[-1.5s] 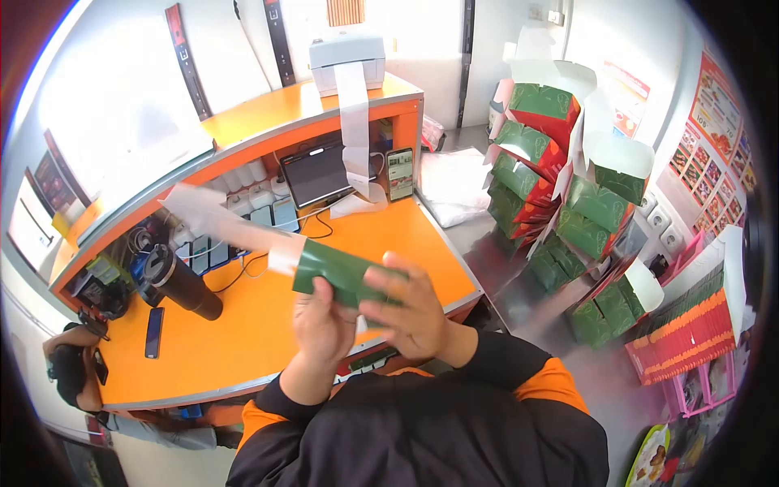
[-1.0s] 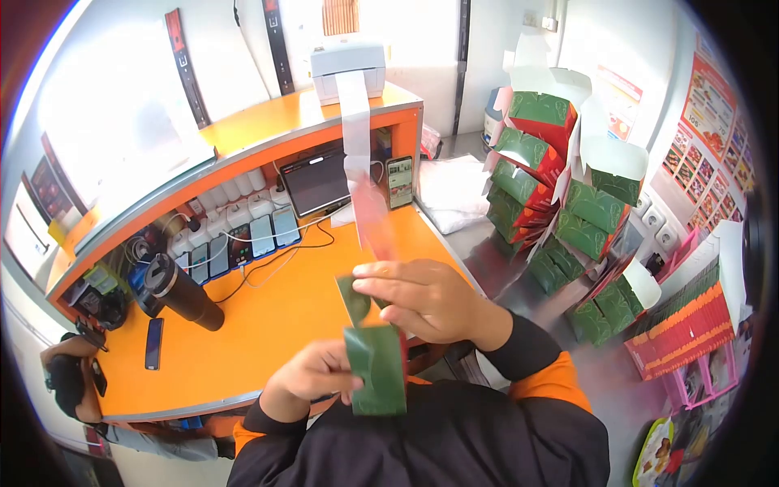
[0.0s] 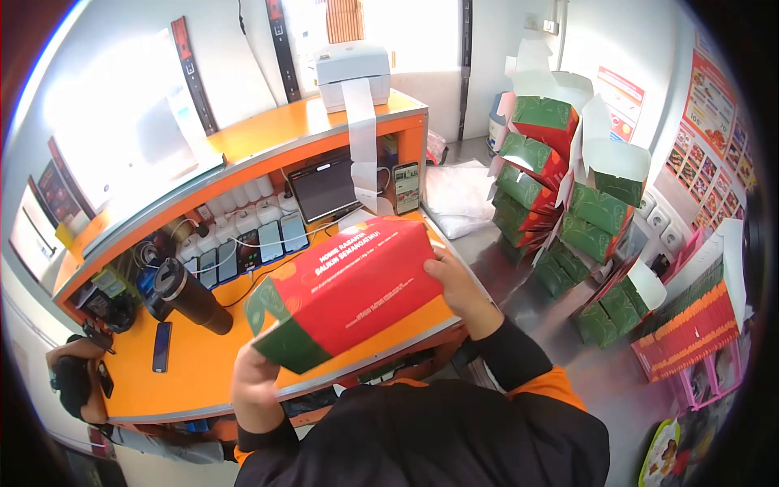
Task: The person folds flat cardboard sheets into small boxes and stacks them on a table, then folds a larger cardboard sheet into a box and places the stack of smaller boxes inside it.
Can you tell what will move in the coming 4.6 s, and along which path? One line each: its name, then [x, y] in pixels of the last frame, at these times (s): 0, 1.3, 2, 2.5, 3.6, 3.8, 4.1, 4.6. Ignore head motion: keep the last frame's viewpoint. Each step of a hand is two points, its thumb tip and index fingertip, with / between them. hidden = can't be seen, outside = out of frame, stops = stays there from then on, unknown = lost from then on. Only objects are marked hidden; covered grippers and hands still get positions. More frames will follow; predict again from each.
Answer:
red and green cardboard box: [347, 292] [341, 304] [426, 379] [370, 290] [328, 285] stops
red and green cardboard box: [634, 290] [634, 290] [634, 290] [634, 290] [638, 263] [467, 251] [408, 271] [343, 264]
left hand: [272, 387]/[289, 327] [344, 311]/[346, 280] [402, 391]/[427, 364] [354, 322]/[334, 315] [437, 320]/[412, 258] [427, 303]/[393, 260] [379, 300]/[351, 276] [285, 283]/[284, 288]
right hand: [424, 263]/[408, 251] [365, 319]/[371, 309] [430, 358]/[419, 363] [379, 360]/[370, 353] [576, 304]/[586, 296] [460, 332]/[458, 318] [404, 340]/[399, 324] [384, 259]/[389, 245]

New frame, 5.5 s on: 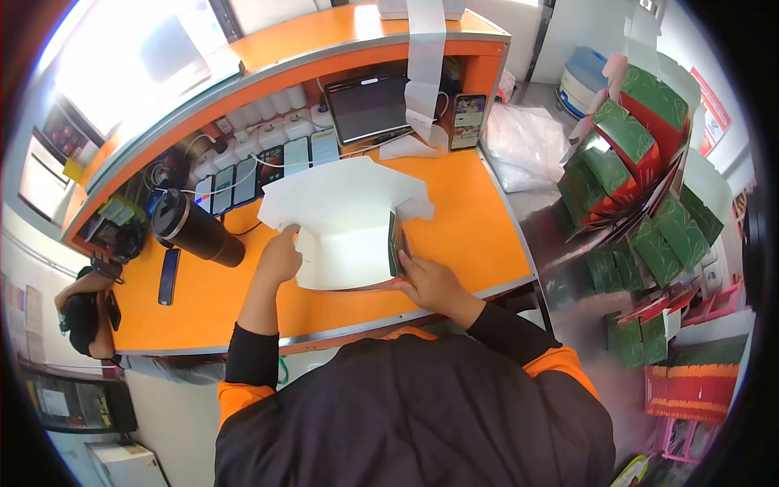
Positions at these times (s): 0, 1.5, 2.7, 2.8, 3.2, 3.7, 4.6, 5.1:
red and green cardboard box: [347, 237] [337, 220] [343, 246] [334, 235] [332, 240] [364, 247] [384, 244] [384, 244]
red and green cardboard box: [657, 331] [657, 331] [657, 331] [657, 331] [657, 331] [657, 331] [657, 331] [680, 337]
left hand: [295, 253]/[295, 228] [296, 252]/[298, 219] [321, 237]/[292, 214] [384, 262]/[361, 244] [378, 276]/[374, 267] [316, 250]/[310, 234] [312, 248]/[305, 260] [378, 273]/[377, 275]
right hand: [397, 285]/[403, 254] [394, 265]/[403, 250] [378, 306]/[387, 290] [373, 313]/[378, 295] [384, 283]/[382, 265] [414, 244]/[413, 225] [554, 272]/[562, 256] [677, 360]/[682, 359]

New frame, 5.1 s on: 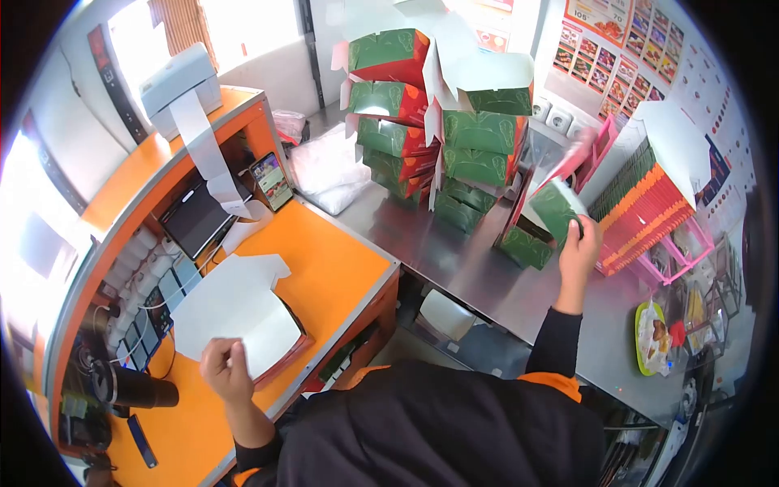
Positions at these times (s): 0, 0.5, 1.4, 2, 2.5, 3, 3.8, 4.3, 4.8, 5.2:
red and green cardboard box: [560, 205] [298, 290] [225, 336] [225, 338] [236, 340] [245, 324] [237, 325] [237, 325] [243, 348] [248, 363]
red and green cardboard box: [529, 243] [529, 243] [529, 243] [529, 243] [529, 243] [537, 214] [539, 210] [586, 214] [222, 284] [214, 317]
left hand: [236, 343]/[237, 344] [262, 325]/[256, 297] [199, 369]/[194, 356] [198, 368]/[197, 357] [203, 362]/[203, 361] [205, 354]/[205, 348] [222, 345]/[220, 339] [340, 341]/[325, 303] [196, 333]/[204, 307] [206, 352]/[197, 343]
right hand: [574, 222]/[578, 218] [335, 346]/[322, 329] [281, 348]/[271, 323] [271, 354]/[266, 328] [265, 338]/[257, 308] [546, 242]/[550, 235] [555, 231]/[550, 232] [613, 280]/[600, 255] [313, 308]/[306, 254] [262, 309]/[262, 283]

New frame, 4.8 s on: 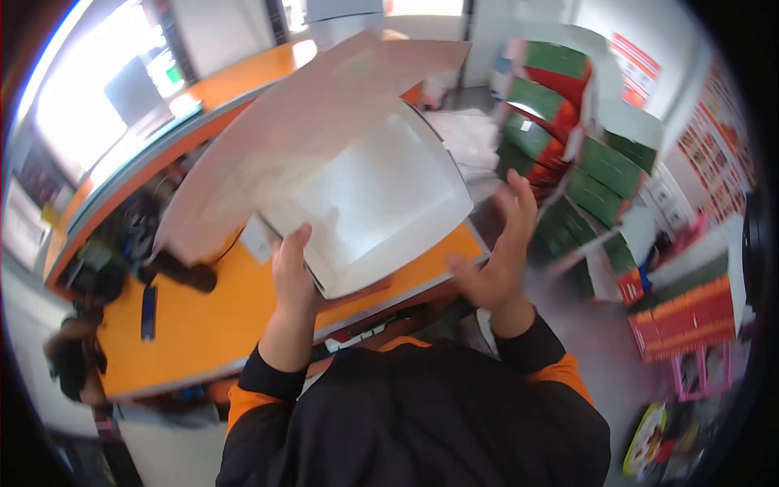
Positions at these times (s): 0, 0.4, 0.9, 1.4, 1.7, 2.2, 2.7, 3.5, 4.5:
red and green cardboard box: [337, 262] [330, 279] hidden hidden hidden hidden hidden hidden hidden
red and green cardboard box: [359, 189] [310, 223] [301, 242] [292, 247] [297, 230] [295, 233] [329, 229] stops
red and green cardboard box: [621, 262] [621, 262] [621, 262] [621, 262] [621, 262] [621, 262] [621, 262] [621, 262] [630, 280]
left hand: [302, 225]/[317, 205] [278, 254]/[272, 242] [252, 262]/[249, 239] [244, 259]/[244, 236] [325, 252]/[305, 232] [342, 263]/[336, 260] [280, 250]/[279, 233] [284, 248]/[280, 236] [490, 294]/[490, 252]
right hand: [453, 247]/[481, 194] [369, 235]/[372, 213] [360, 280]/[358, 250] [346, 297]/[355, 286] [337, 315]/[337, 298] [347, 291]/[349, 267] [384, 223]/[378, 206] [495, 216]/[513, 193] [601, 314]/[604, 311]

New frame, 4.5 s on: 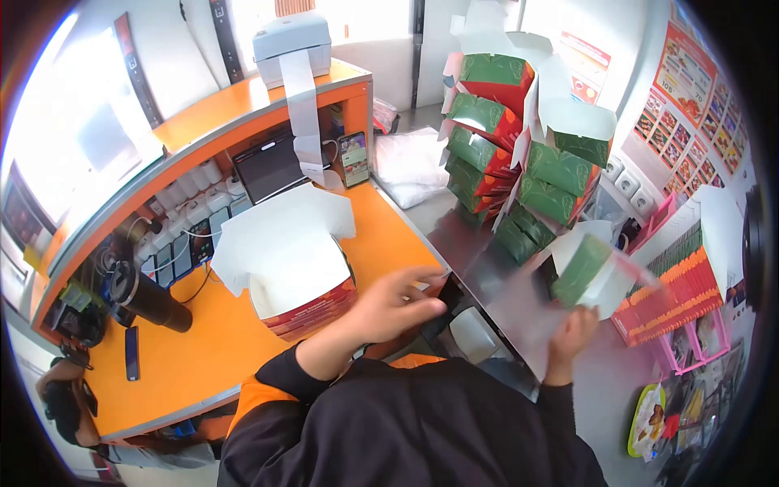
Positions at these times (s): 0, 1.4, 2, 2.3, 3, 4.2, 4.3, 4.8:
red and green cardboard box: [594, 274] [273, 261] [276, 269] [280, 270] [273, 261] [281, 304] [271, 305] hidden
red and green cardboard box: [543, 267] [543, 267] [543, 267] [543, 267] [550, 284] [251, 245] [250, 244] [244, 254]
left hand: [437, 309]/[435, 268] [222, 282]/[226, 276] [232, 283]/[232, 290] [236, 282]/[233, 288] [380, 303]/[380, 286] [214, 276]/[213, 260] [216, 281]/[211, 264] [209, 284]/[207, 267]
right hand: [567, 312]/[571, 308] [327, 288]/[334, 283] [323, 276]/[321, 250] [332, 270]/[332, 243] [530, 308]/[536, 302] [309, 269]/[320, 241] [308, 278]/[314, 252] [305, 296]/[306, 283]

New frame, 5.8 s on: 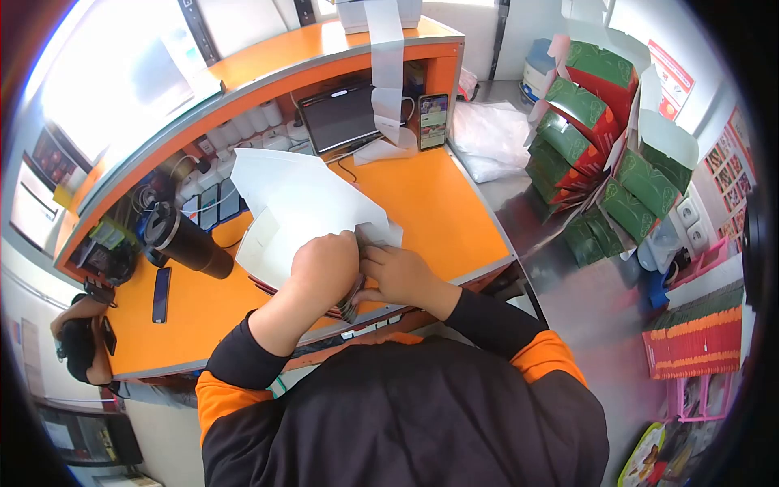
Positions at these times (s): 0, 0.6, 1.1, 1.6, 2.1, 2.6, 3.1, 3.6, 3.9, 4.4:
red and green cardboard box: [298, 225] [307, 219] [345, 228] [344, 235] [342, 247] [354, 240] [357, 224] [374, 212] [385, 216] [385, 216]
red and green cardboard box: [667, 155] [667, 155] [667, 155] [667, 155] [667, 155] [667, 155] [667, 155] [667, 155] [666, 154] [638, 109]
left hand: [345, 262]/[339, 252] [339, 261]/[335, 261] [333, 235]/[324, 229] [309, 279]/[314, 276] [314, 294]/[315, 289] [345, 330]/[308, 275] [352, 304]/[317, 263] [354, 292]/[300, 272] [344, 291]/[290, 287] [553, 284]/[473, 178]
right hand: [360, 297]/[366, 270] [358, 296]/[367, 264] [393, 275]/[392, 240] [409, 248]/[411, 242] [416, 270]/[414, 259] [414, 303]/[427, 241] [397, 282]/[407, 226] [629, 198]/[659, 171] [686, 180]/[689, 167] [647, 212]/[649, 211]

